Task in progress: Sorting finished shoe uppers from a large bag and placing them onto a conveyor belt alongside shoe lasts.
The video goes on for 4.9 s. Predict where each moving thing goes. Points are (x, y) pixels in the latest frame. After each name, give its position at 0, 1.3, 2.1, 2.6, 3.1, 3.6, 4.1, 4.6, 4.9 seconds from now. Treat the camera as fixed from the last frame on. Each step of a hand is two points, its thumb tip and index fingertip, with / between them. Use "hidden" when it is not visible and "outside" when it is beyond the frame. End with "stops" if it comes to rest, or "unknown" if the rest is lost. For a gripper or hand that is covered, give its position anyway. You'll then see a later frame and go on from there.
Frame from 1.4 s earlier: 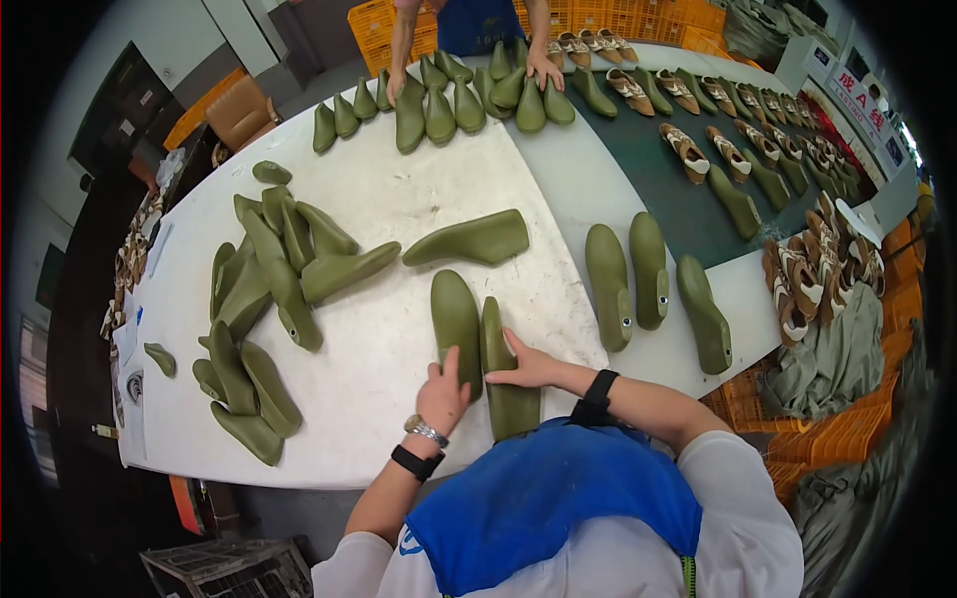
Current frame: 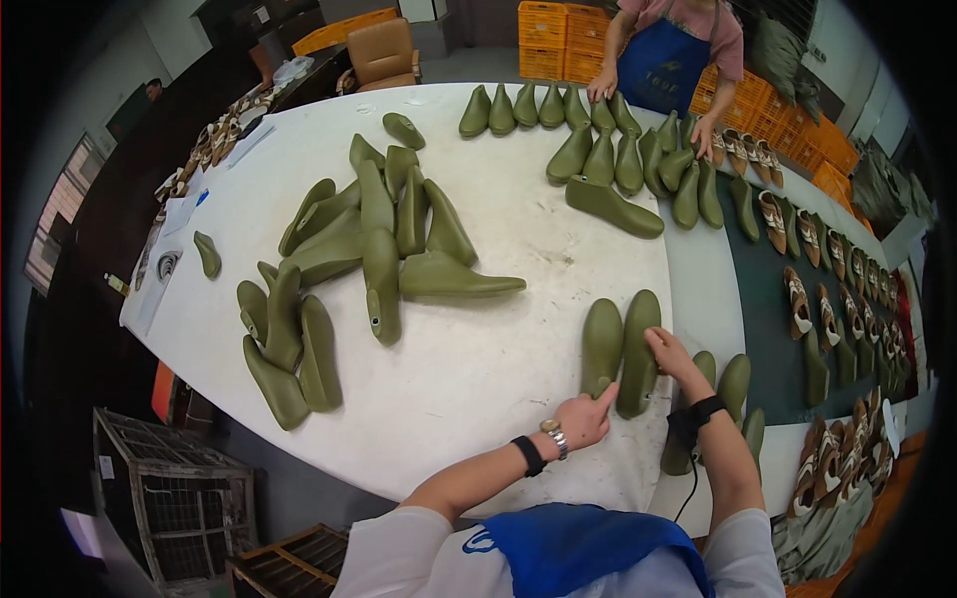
green shoe last: (601, 344) (634, 353) stops
green shoe last: (640, 351) (670, 328) stops
green shoe last: (449, 227) (449, 227) (449, 227) (469, 241) (596, 432) stops
green shoe last: (411, 214) (411, 214) (411, 214) (411, 214) (410, 198) (579, 385) stops
green shoe last: (374, 199) (374, 199) (374, 199) (374, 199) (374, 199) (374, 199) (419, 230) (455, 318) (516, 327)
left hand: (608, 420)/(616, 384) (535, 386)/(520, 347) (532, 214)/(497, 199) (476, 288)/(447, 256) (419, 248)/(396, 223) (439, 266)/(415, 236) (427, 259)/(408, 259) (458, 346)/(445, 306) (529, 339)/(510, 314)
right hand: (643, 343)/(656, 334) (669, 368)/(673, 349) (666, 369)/(671, 352) (665, 371)/(668, 357) (665, 374)/(667, 360) (669, 371)/(671, 357) (669, 379)/(671, 365) (663, 361)/(665, 348) (673, 356)/(675, 343)

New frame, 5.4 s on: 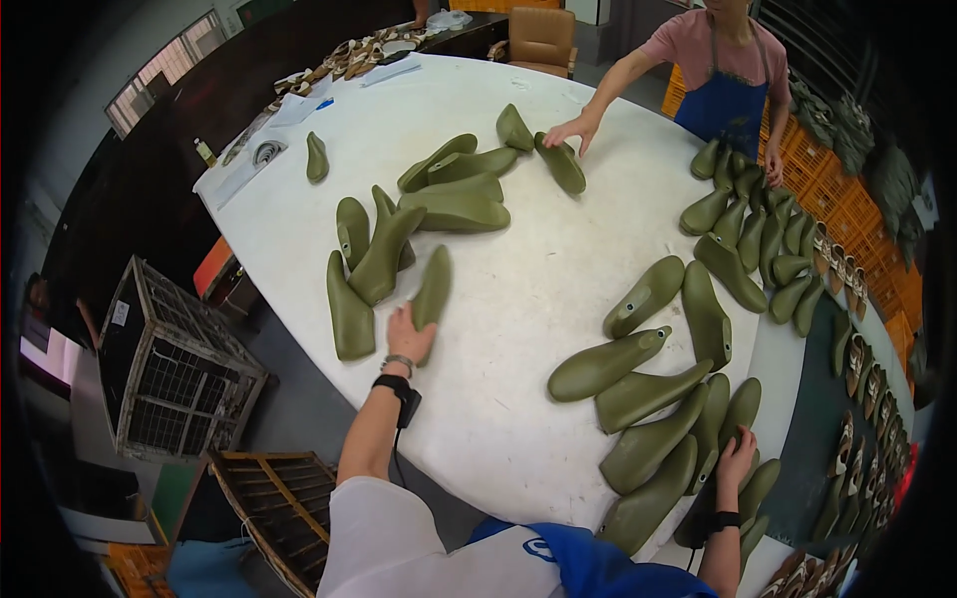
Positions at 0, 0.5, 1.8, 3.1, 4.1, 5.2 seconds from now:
green shoe last: (429, 296) (529, 366) (529, 366) (529, 366) hidden hidden
green shoe last: (384, 254) (395, 239) (518, 402) (518, 402) hidden hidden
green shoe last: (348, 309) (348, 309) (348, 309) (492, 348) (510, 330) hidden
green shoe last: (353, 229) (353, 229) (504, 251) (542, 361) hidden hidden
green shoe last: (474, 164) (474, 164) (474, 164) (474, 164) (474, 164) outside
green shoe last: (435, 160) (435, 160) (435, 160) (435, 160) (461, 146) (606, 345)
left hand: (434, 330)/(410, 305) (402, 263)/(374, 240) (486, 271)/(483, 248) (474, 385)/(468, 344) (464, 179)/(445, 154) (526, 397)/(543, 376)
right hand: (735, 440)/(742, 428) (739, 447)/(746, 433) (740, 457)/(747, 444) (735, 446)/(743, 431) (528, 188)/(539, 166) outside

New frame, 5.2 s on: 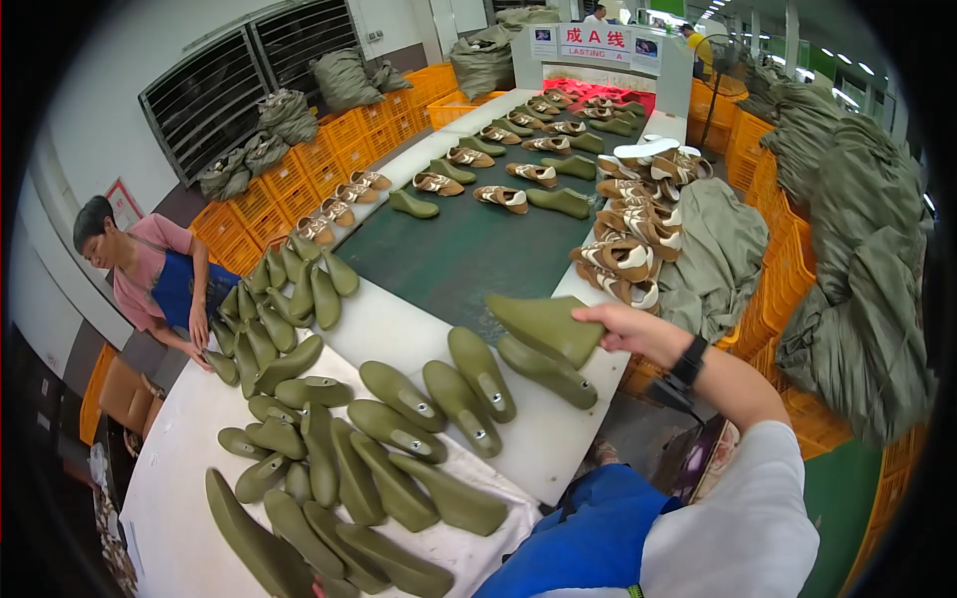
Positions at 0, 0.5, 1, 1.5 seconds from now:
green shoe last: (546, 324) (510, 253) (522, 234) (522, 234)
green shoe last: (257, 541) (474, 447) (466, 341) (454, 296)
left hand: (279, 595)/(283, 577) (503, 541)/(486, 522) (480, 413)/(466, 406) (485, 313)/(476, 303)
right hand: (572, 309)/(570, 328) (517, 270)/(517, 272) (522, 276)/(509, 269) (650, 256)/(641, 248)

